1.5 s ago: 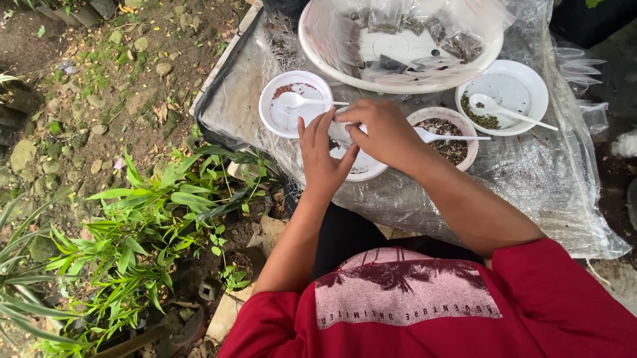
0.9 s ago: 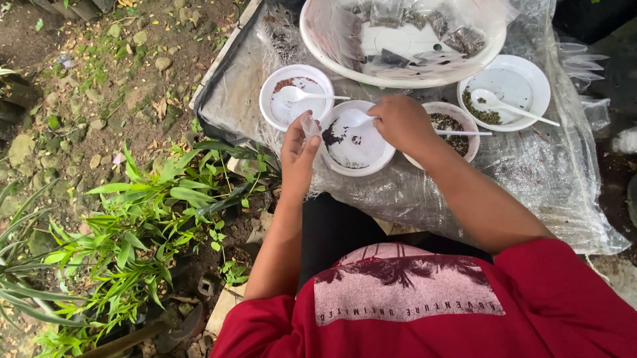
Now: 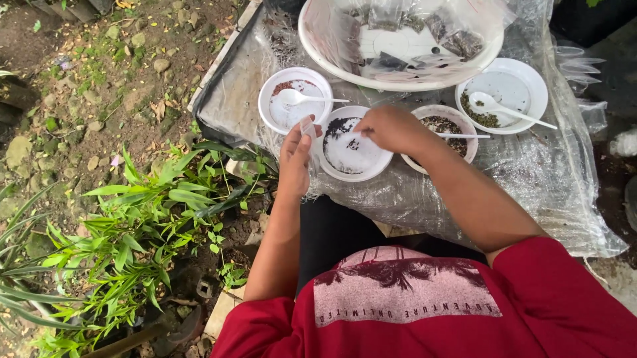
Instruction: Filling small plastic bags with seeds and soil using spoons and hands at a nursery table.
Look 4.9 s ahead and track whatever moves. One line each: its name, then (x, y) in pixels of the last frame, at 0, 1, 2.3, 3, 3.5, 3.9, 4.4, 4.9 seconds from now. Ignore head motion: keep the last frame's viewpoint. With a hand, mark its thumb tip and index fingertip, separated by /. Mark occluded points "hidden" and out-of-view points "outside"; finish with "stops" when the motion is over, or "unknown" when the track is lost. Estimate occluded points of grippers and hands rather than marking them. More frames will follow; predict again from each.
white plastic spoon: (356, 132) (363, 125) (365, 119) (378, 105) (378, 121) (377, 135) (377, 135) (372, 138)
small clear zip bag for black seeds: (310, 133) (313, 135) (326, 133) (338, 125) (371, 132) (428, 55) hidden hidden
small clear zip bag for black seeds: hidden hidden hidden hidden hidden hidden (407, 83) (336, 127)
left hand: (308, 136)/(312, 117) (311, 136)/(316, 121) (343, 142)/(320, 116) (356, 128)/(328, 104) (366, 148)/(378, 139) (345, 134)/(350, 120) (366, 134)/(343, 106) (356, 135)/(318, 105)
right hand: (364, 137)/(360, 139) (378, 117)/(382, 125) (383, 124)/(376, 119) (395, 113)/(384, 110) (373, 126)/(372, 123) (419, 57)/(423, 56) (387, 86)/(394, 84) (345, 126)/(347, 125)

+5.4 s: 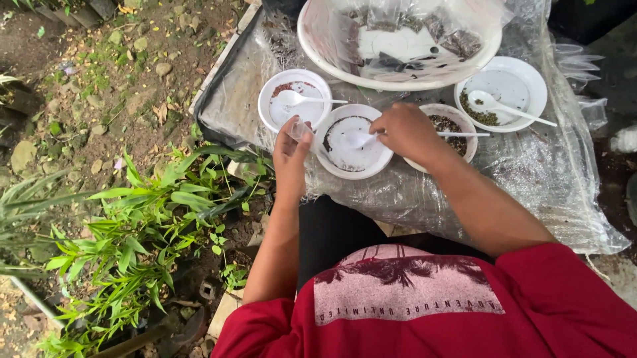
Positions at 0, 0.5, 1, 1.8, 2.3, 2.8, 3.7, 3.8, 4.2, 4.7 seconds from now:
white plastic spoon: (366, 138) (342, 136) (346, 128) (364, 117) (340, 128) (358, 122) (367, 130) stops
small clear zip bag for black seeds: (300, 132) (312, 145) (312, 137) (319, 140) (319, 137) (318, 132) (345, 122) (345, 132) (401, 96) (401, 47)
left hand: (311, 135)/(298, 118) (308, 137)/(307, 122) (313, 130)/(310, 115) (316, 126)/(312, 111) (317, 126)/(314, 112) (330, 134)/(312, 109) (337, 100)/(339, 98) (338, 110)/(356, 104) (371, 132)/(378, 131) (328, 127)/(310, 103)
right hand: (383, 137)/(377, 134) (355, 135)/(350, 137) (361, 129)/(359, 131) (386, 117)/(386, 129) (354, 132)/(360, 143) (370, 128)/(366, 122) (369, 120)/(363, 103) (360, 132)/(356, 93) (386, 110)/(387, 111) (395, 46)/(396, 53)

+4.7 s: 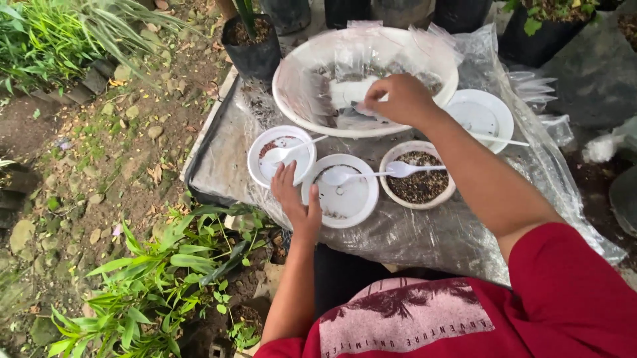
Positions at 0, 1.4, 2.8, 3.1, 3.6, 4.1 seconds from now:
white plastic spoon: (292, 149) (292, 149) hidden hidden (273, 162) (285, 123)
small clear zip bag for reddish seeds: hidden hidden (239, 163) (238, 159) (241, 164) (257, 148)
left hand: (313, 185)/(293, 164) (295, 199)/(285, 170) (245, 160)/(230, 147) (243, 154)/(230, 141) (243, 159)/(232, 147) (280, 146)/(240, 132)
right hand: (364, 101)/(366, 106) (310, 96)/(325, 102) (309, 135)/(316, 142) (292, 137)/(292, 144) (289, 159)/(292, 171) (303, 124)/(294, 121)

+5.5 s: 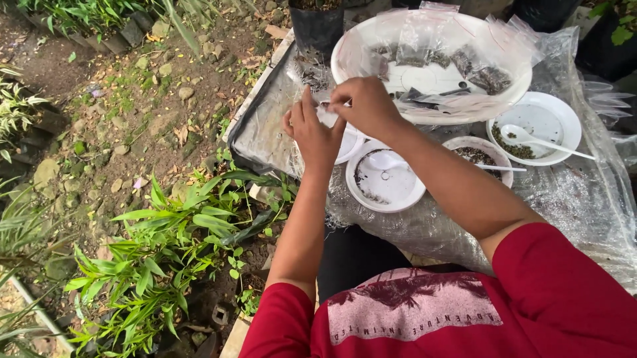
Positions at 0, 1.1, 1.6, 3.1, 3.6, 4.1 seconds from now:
small clear zip bag for reddish seeds: (327, 114) (376, 72) hidden hidden hidden hidden
small clear zip bag for green seeds: hidden hidden hidden hidden (402, 27) (440, 47)
left hand: (343, 106)/(309, 88) (319, 142)/(285, 121) (320, 139)/(283, 120) (318, 141)/(286, 122) (318, 140)/(293, 120) (341, 138)/(315, 124)
right hand: (333, 108)/(330, 106) (374, 70)/(387, 58) (541, 72)/(532, 65) (441, 48)/(444, 18) (395, 23)/(391, 17) (459, 20)/(455, 12)

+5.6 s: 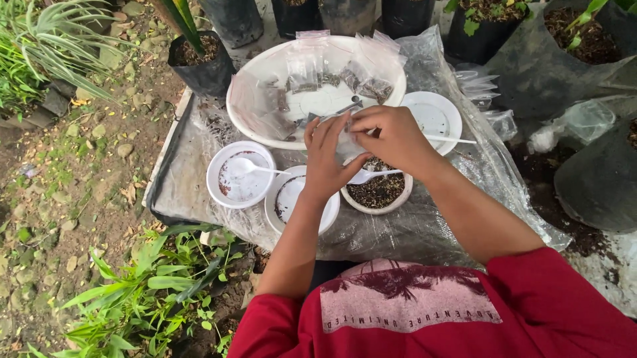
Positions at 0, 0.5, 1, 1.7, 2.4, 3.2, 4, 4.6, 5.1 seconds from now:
white plastic spoon: (432, 137) (423, 136) (417, 124) (420, 150) (421, 128) (422, 127) hidden hidden hidden
small clear zip bag for green seeds: (349, 141) (341, 134) (362, 134) (362, 132) (367, 147) (340, 143) (317, 113) (314, 78) (319, 78)
left hand: (373, 153)/(349, 113) (354, 142)/(332, 113) (376, 143)/(352, 112) (375, 147)/(350, 116) (385, 154)/(360, 123) (326, 132)/(339, 111) (308, 140)/(312, 134) (282, 142)/(289, 131) (296, 140)/(304, 131)
right hand: (357, 132)/(346, 129) (433, 137)/(430, 128) (424, 125)/(423, 124) (436, 157)/(433, 158) (435, 138)/(427, 136) (429, 131)/(427, 117) (318, 108)/(312, 88) (319, 84)/(305, 85) (335, 27)/(328, 42)

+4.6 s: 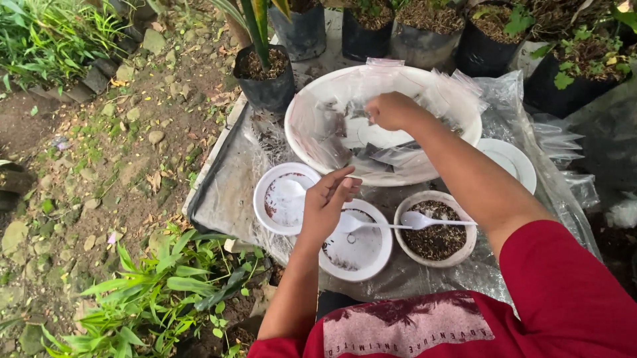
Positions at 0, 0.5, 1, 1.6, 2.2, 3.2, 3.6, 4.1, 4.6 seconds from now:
small empty clear zip bag: hidden (379, 68) (379, 68) (380, 80) (377, 167) (420, 183) (420, 180) (428, 185) (428, 191)
left hand: (347, 181)/(353, 167) (364, 183)/(370, 170) (370, 190)/(374, 178) (369, 205)/(373, 191) (403, 179)/(358, 145) (439, 191)/(410, 161) (443, 188)/(408, 161) (441, 190)/(423, 164) (445, 194)/(423, 164)
right hand: (381, 115)/(364, 112) (405, 57)/(395, 71) (394, 54)/(393, 68) (377, 68)/(380, 64) (386, 156)/(390, 154) (439, 187)/(425, 178) (433, 185)/(434, 180) (440, 187)/(434, 177) (430, 190)/(431, 186)

